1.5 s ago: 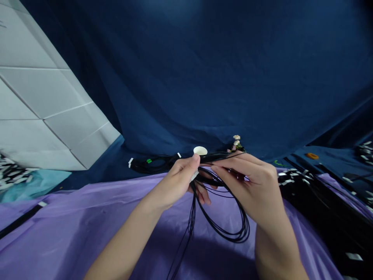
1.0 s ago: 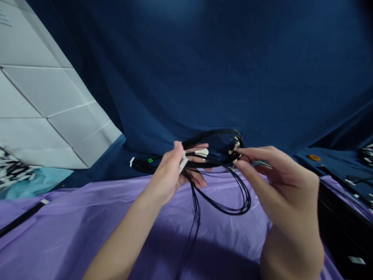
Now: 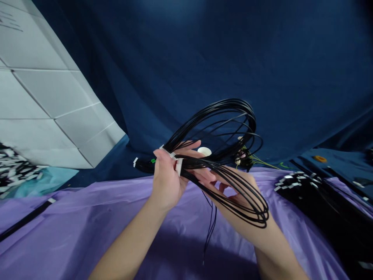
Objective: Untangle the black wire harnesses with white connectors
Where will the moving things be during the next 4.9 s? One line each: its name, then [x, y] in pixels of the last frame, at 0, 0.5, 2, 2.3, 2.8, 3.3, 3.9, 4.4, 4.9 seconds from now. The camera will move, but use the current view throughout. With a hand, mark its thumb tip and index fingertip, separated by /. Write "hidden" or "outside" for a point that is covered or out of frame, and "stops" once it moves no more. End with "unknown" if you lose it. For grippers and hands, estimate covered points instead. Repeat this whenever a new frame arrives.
black wire harness with white connectors: [211, 163] [211, 164] [211, 162] [211, 160] [219, 162] [224, 176] [225, 181] [224, 182] [223, 184]
left hand: [153, 137]/[200, 145] [157, 147]/[199, 147] [155, 145]/[194, 146] [162, 144]/[198, 147] [181, 141]/[211, 150] [198, 144]/[222, 161] [202, 148]/[225, 166] stops

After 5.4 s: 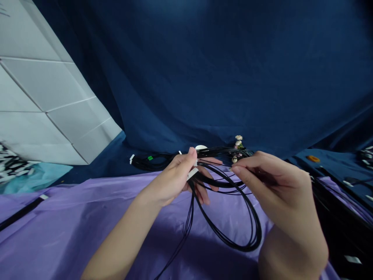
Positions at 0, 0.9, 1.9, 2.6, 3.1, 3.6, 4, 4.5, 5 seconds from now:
black wire harness with white connectors: [219, 183] [215, 187] [204, 150] [207, 149] [207, 150] [212, 160] [212, 160] [215, 167] [217, 173]
left hand: [198, 146]/[220, 164] [204, 152]/[216, 181] [161, 132]/[191, 134] [167, 134]/[196, 138] [163, 135]/[195, 138] [179, 134]/[206, 146] [181, 135]/[208, 147] [188, 138]/[214, 151] [197, 144]/[222, 159]
right hand: [236, 170]/[236, 174] [218, 169]/[214, 173] [201, 181]/[195, 174] [203, 180]/[194, 175] [208, 180]/[203, 176] [272, 165]/[265, 160] [301, 138]/[289, 137] [265, 161]/[272, 163] [235, 171]/[236, 170]

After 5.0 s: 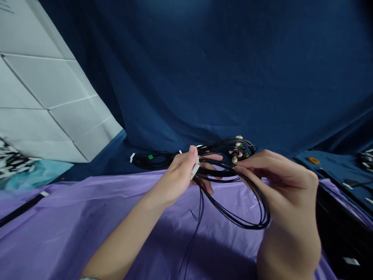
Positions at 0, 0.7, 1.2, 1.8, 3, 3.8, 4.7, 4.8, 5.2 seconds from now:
black wire harness with white connectors: [219, 173] [219, 178] [219, 175] [222, 185] [212, 162] [211, 164] [213, 175] [213, 176] [214, 172]
left hand: [199, 144]/[223, 159] [205, 152]/[224, 170] [211, 160]/[209, 184] [212, 160]/[209, 191] [137, 145]/[191, 146] [141, 141]/[191, 148] [136, 148]/[186, 154] [137, 144]/[186, 155] [142, 142]/[187, 153]
right hand: [237, 171]/[237, 170] [241, 169]/[241, 175] [238, 171]/[239, 180] [226, 173]/[222, 176] [204, 203]/[201, 203] [212, 199]/[207, 193] [199, 201]/[196, 197] [201, 199]/[199, 198] [207, 193]/[201, 190]

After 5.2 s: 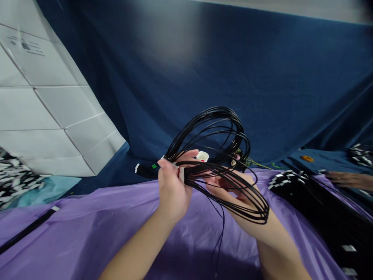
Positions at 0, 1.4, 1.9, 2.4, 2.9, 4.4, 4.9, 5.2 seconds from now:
black wire harness with white connectors: [213, 166] [221, 169] [218, 163] [220, 165] [223, 170] [221, 184] stops
left hand: [158, 148]/[191, 154] [194, 148]/[214, 160] [191, 146]/[209, 157] [192, 147]/[210, 156] [195, 148]/[217, 159] [207, 162]/[215, 191] [206, 163]/[213, 198] [207, 163]/[214, 198]
right hand: [209, 184]/[204, 183] [283, 163]/[288, 157] [280, 164]/[278, 164] [283, 151]/[281, 152] [256, 160]/[256, 160] [233, 175]/[233, 177] [228, 175]/[228, 176] [225, 177]/[224, 177]

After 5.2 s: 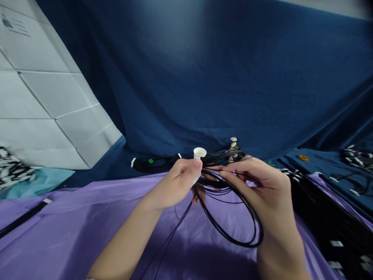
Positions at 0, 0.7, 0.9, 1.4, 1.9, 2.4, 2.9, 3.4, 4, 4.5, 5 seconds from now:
black wire harness with white connectors: [217, 184] [209, 154] [198, 145] [200, 145] [204, 145] [211, 152] [214, 154] [221, 162] [223, 171] [226, 175] [227, 175]
left hand: [205, 159]/[211, 195] [177, 135]/[201, 144] [165, 133]/[190, 135] [165, 135]/[189, 135] [170, 136]/[191, 138] [179, 139]/[202, 145] [184, 139]/[204, 147] [194, 145]/[211, 154] [200, 151]/[219, 165] [202, 155]/[218, 177] [200, 154]/[218, 175]
right hand: [223, 174]/[222, 173] [238, 165]/[243, 156] [223, 177]/[224, 176] [203, 186]/[196, 186] [220, 171]/[214, 168] [256, 153]/[247, 154] [265, 150]/[260, 146] [289, 152]/[289, 150] [250, 164]/[249, 165] [253, 166]/[255, 170] [253, 167]/[255, 173]

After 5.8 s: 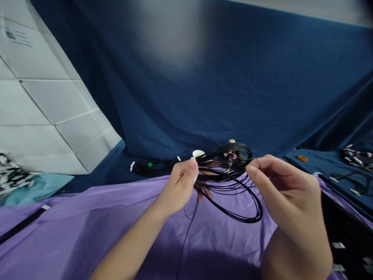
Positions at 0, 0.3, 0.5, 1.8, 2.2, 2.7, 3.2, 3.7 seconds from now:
left hand: [198, 158]/[216, 172] [198, 156]/[215, 173] [197, 154]/[216, 169] [201, 167]/[210, 183] [202, 168]/[214, 184] [203, 169]/[214, 181] [200, 164]/[212, 183] [206, 164]/[211, 185]
right hand: [250, 170]/[251, 177] [248, 172]/[249, 181] [247, 174]/[248, 183] [248, 173]/[251, 186] [247, 173]/[250, 186] [248, 172]/[251, 187] [243, 174]/[243, 180] [228, 175]/[224, 176]

